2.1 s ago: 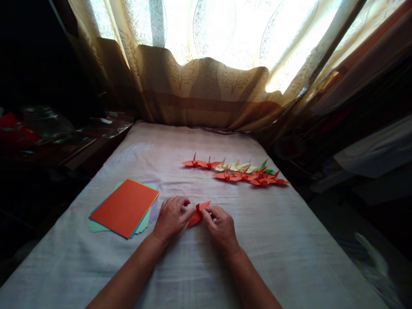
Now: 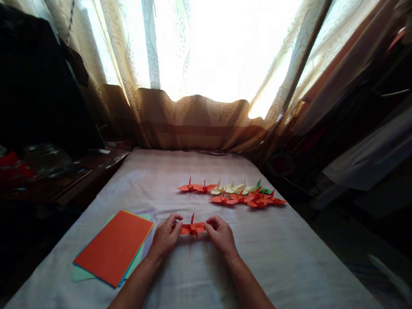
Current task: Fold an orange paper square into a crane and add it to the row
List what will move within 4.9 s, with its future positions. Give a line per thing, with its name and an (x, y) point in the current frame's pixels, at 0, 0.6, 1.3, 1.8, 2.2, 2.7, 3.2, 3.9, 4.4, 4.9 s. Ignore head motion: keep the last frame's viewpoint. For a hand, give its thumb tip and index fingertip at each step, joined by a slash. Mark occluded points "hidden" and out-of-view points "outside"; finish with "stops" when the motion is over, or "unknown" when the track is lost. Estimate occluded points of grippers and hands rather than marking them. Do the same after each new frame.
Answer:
orange paper crane: (193, 228) (190, 224) (201, 198) stops
orange paper square: (115, 246) (115, 246) (115, 246) (115, 246) (115, 246) (119, 237) (117, 236) (191, 238) (190, 245) (188, 239)
left hand: (181, 223)/(183, 222) (182, 220)/(183, 217) (181, 217)/(182, 215) (180, 218)/(182, 218) (181, 233)/(183, 231) (133, 254)/(130, 247) (130, 247)/(127, 254) (175, 222)/(174, 220) (182, 259)/(188, 246) (183, 279)/(188, 251)
right hand: (206, 224)/(205, 226) (196, 225)/(197, 231) (205, 198)/(207, 201) (205, 219)/(204, 225) (204, 232)/(204, 239) (203, 234)/(204, 239) (204, 235)/(204, 239) (218, 224)/(216, 209) (215, 230)/(209, 220) (206, 246)/(202, 243)

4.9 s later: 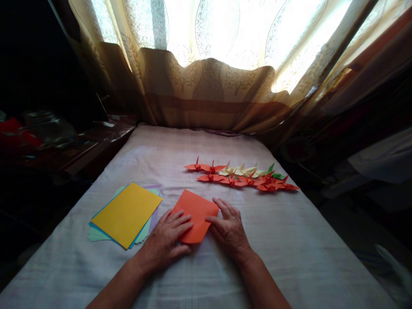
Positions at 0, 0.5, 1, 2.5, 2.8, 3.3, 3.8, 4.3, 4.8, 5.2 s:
left hand: (187, 248)/(193, 225) (177, 223)/(181, 209) (198, 247)/(202, 222) (199, 246)/(200, 223) (200, 245)/(200, 222) (199, 246)/(205, 227) (190, 252)/(196, 230) (163, 255)/(168, 234) (174, 227)/(173, 223) (175, 230)/(178, 235)
right hand: (211, 223)/(207, 219) (212, 219)/(212, 224) (210, 214)/(210, 219) (209, 229)/(205, 222) (203, 239)/(199, 227) (225, 239)/(221, 228) (220, 239)/(218, 228) (222, 237)/(219, 229) (216, 224)/(215, 215) (208, 224)/(201, 208)

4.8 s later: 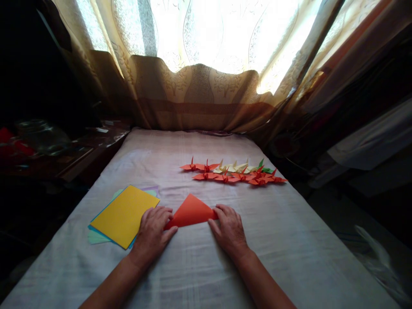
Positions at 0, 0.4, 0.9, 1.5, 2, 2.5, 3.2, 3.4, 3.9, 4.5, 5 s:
orange paper square: (192, 212) (190, 209) (205, 211) (202, 213) (203, 209) stops
left hand: (173, 224)/(172, 220) (174, 226)/(178, 230) (193, 246)/(198, 220) (186, 226)/(189, 226) (206, 232)/(210, 219) (208, 241)/(209, 219) (207, 240)/(209, 220) (208, 239)/(209, 220) (208, 239)/(209, 220) (208, 237)/(211, 222) (208, 237)/(211, 223)
right hand: (213, 218)/(212, 210) (205, 218)/(197, 203) (227, 224)/(218, 219) (224, 224)/(221, 224) (223, 218)/(220, 213) (224, 220)/(222, 224) (226, 224)/(225, 229) (234, 221)/(229, 221) (218, 233)/(212, 225) (227, 235)/(221, 227) (217, 236)/(214, 224)

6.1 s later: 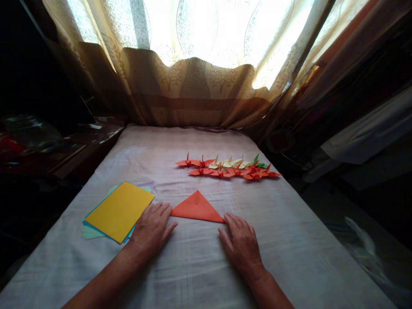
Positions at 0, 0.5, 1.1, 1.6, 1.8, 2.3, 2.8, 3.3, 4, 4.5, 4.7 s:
orange paper square: (197, 208) (202, 212) (199, 204) (198, 201) (198, 201) (193, 208) (189, 212) (189, 205) (190, 210) (190, 206) (189, 206)
left hand: (175, 222)/(173, 209) (189, 204)/(192, 201) (190, 217)/(195, 220) (192, 218)/(197, 217) (188, 221)/(196, 217) (175, 218)/(184, 220) (174, 223)/(181, 222) (177, 211)/(172, 190) (174, 219)/(179, 220) (190, 222)/(194, 212) (196, 234)/(198, 213)
right hand: (224, 227)/(222, 217) (220, 224)/(219, 218) (221, 205)/(215, 193) (206, 226)/(203, 218) (207, 222)/(203, 221) (210, 223)/(204, 217) (207, 228)/(203, 225) (205, 211)/(203, 213) (202, 221)/(198, 218) (203, 210)/(201, 207) (203, 208)/(203, 209)

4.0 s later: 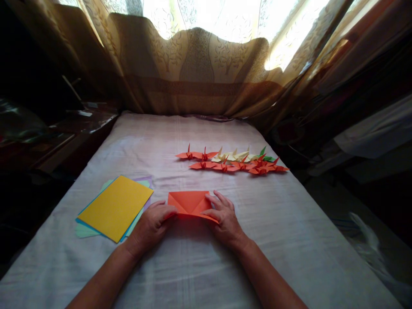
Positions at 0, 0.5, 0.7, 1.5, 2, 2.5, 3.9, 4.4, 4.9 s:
left hand: (174, 217)/(179, 218) (191, 221)/(196, 209) (198, 232)/(200, 210) (198, 234)/(199, 207) (198, 234)/(198, 208) (198, 234)/(198, 208) (162, 233)/(164, 216) (169, 201)/(169, 201) (190, 232)/(194, 235)
right hand: (204, 218)/(200, 215) (205, 207)/(203, 203) (205, 204)/(205, 205) (208, 202)/(208, 209) (207, 202)/(208, 208) (210, 202)/(212, 192) (209, 226)/(206, 211) (210, 225)/(206, 211) (205, 219)/(194, 210)

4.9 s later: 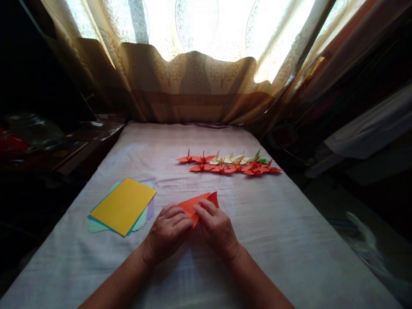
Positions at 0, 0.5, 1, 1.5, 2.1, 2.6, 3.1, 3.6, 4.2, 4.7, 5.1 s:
left hand: (190, 225)/(193, 228) (179, 216)/(188, 217) (175, 228)/(183, 225) (184, 215)/(190, 206) (201, 239)/(201, 214) (201, 238)/(201, 213) (201, 238)/(201, 214) (202, 239)/(201, 214) (183, 249)/(188, 219) (171, 213)/(172, 201) (174, 206)/(178, 197)
right hand: (203, 215)/(193, 207) (222, 218)/(209, 217) (216, 225)/(208, 221) (210, 208)/(212, 214) (210, 206)/(210, 200) (210, 206)/(210, 200) (202, 222)/(198, 208) (199, 235)/(198, 217) (210, 234)/(208, 218) (213, 215)/(210, 208) (214, 211)/(217, 193)

